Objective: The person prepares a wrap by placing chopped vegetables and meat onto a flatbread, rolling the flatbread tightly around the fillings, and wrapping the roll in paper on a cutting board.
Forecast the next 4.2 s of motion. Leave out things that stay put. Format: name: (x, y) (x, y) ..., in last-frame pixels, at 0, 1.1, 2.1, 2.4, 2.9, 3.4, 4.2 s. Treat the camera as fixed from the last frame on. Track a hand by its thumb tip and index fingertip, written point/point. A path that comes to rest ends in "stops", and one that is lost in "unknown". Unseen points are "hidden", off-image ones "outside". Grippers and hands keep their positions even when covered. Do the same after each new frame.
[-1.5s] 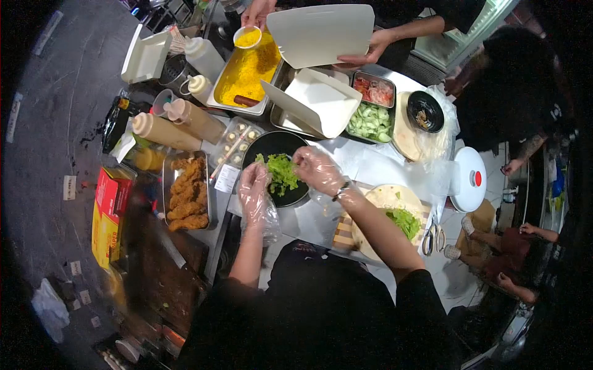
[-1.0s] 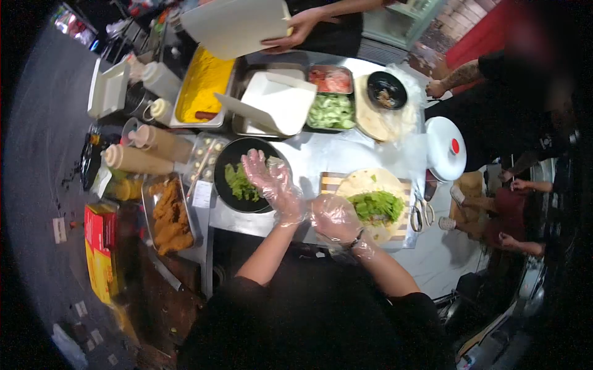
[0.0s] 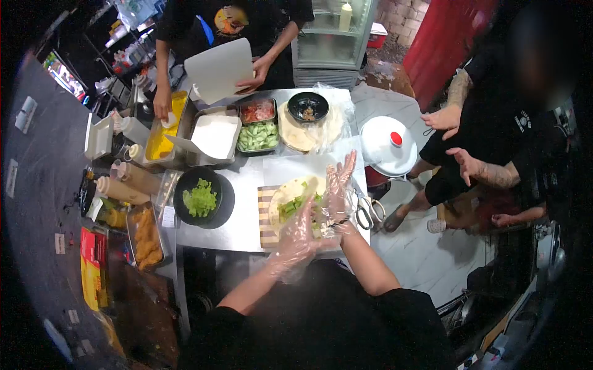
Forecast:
left hand: (331, 239)/(306, 193) (312, 228)/(307, 240) (266, 227)/(260, 215) (273, 228)/(268, 206) (286, 248)/(291, 237) (297, 246)/(303, 236) (292, 235)/(276, 219)
right hand: (327, 167)/(352, 150) (302, 185)/(292, 190) (330, 223)/(341, 201) (328, 221)/(341, 194) (334, 244)/(339, 230) (326, 247)/(323, 238) (325, 234)/(345, 213)

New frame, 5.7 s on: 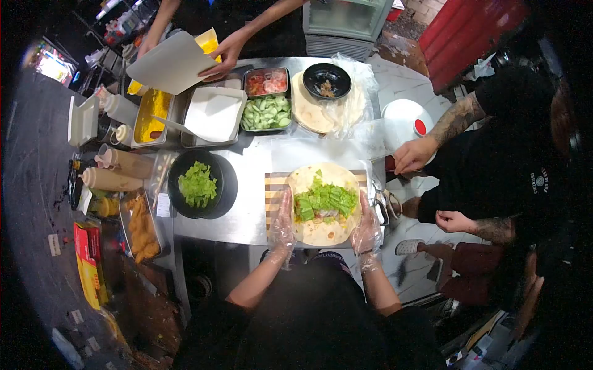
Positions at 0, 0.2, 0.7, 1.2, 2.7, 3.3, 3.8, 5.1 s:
right hand: (371, 205)/(359, 190) (365, 204)/(357, 189) (362, 203)/(357, 188) (342, 209)/(349, 183) (337, 229)/(333, 221) (336, 223)/(337, 195) (334, 223)/(332, 216) (340, 217)/(334, 210)

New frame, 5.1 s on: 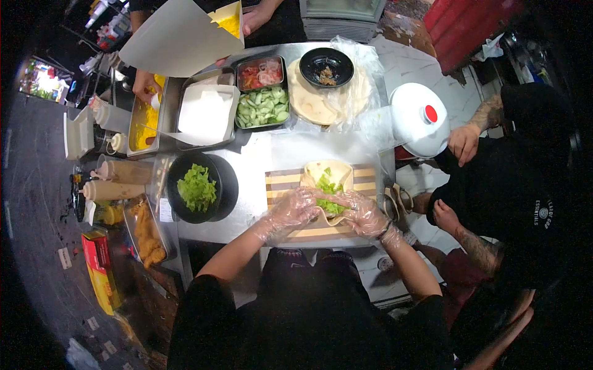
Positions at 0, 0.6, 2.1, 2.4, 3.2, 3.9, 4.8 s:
left hand: (320, 210)/(325, 198) (319, 204)/(324, 193) (310, 209)/(313, 203) (314, 207)/(310, 208) (323, 209)/(317, 195) (329, 199)/(320, 193) (326, 185)/(320, 177)
right hand: (346, 218)/(339, 210) (346, 218)/(336, 209) (345, 214)/(353, 215) (344, 217)/(351, 211) (345, 194)/(344, 186) (340, 191)/(334, 178) (345, 184)/(342, 173)

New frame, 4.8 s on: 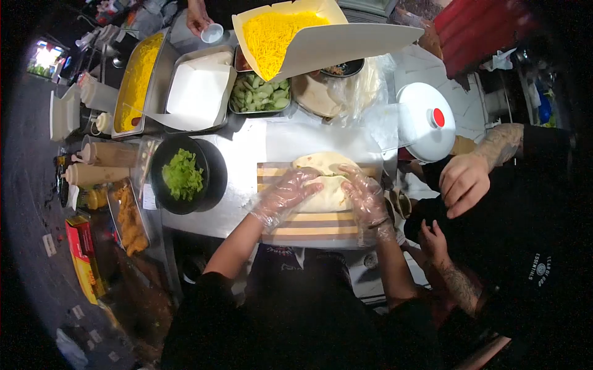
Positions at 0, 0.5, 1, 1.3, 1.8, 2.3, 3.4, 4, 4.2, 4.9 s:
flatbread wrap with lettuce and fillings: (325, 187) (326, 187) (324, 186) (328, 188) (330, 184) (331, 187) (327, 186) (326, 186) (326, 189) (322, 214)
left hand: (323, 183)/(317, 173) (322, 183)/(317, 173) (321, 180)/(312, 167) (327, 189)/(324, 162) (324, 212)/(325, 168) (323, 202)/(322, 176) (322, 198)/(320, 171) (321, 200)/(319, 185) (321, 201)/(319, 186) (314, 221)/(315, 202)
right hand: (344, 184)/(342, 171) (347, 180)/(345, 174) (343, 175)/(340, 171) (341, 174)/(340, 173) (342, 175)/(341, 174) (335, 208)/(348, 172) (326, 203)/(329, 173) (325, 203)/(330, 178) (325, 206)/(332, 182) (324, 227)/(325, 206)

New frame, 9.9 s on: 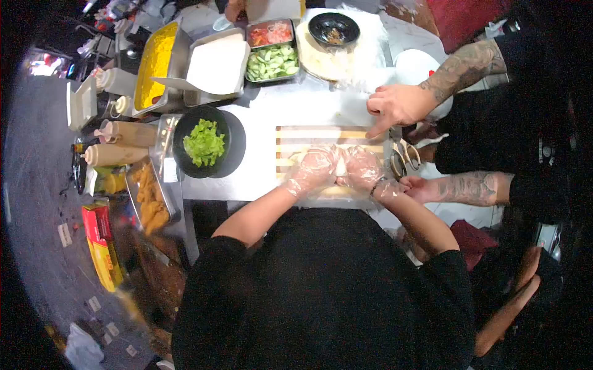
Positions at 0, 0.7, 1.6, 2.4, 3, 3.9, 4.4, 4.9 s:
flatbread wrap with lettuce and fillings: (340, 166) (326, 165) (333, 164) (339, 162) (339, 164) (331, 164) (335, 157) (335, 154)
left hand: (334, 175)/(331, 154) (311, 170)/(293, 147) (322, 150)/(314, 143) (335, 177)/(332, 149) (335, 174)/(336, 148) (333, 176)/(328, 143) (333, 167)/(328, 142) (333, 164)/(328, 140)
right hand: (339, 179)/(343, 155) (344, 177)/(344, 151) (345, 178)/(343, 150) (345, 173)/(366, 145) (339, 178)/(343, 147) (332, 175)/(337, 145) (334, 167)/(337, 140) (335, 166)/(340, 139)

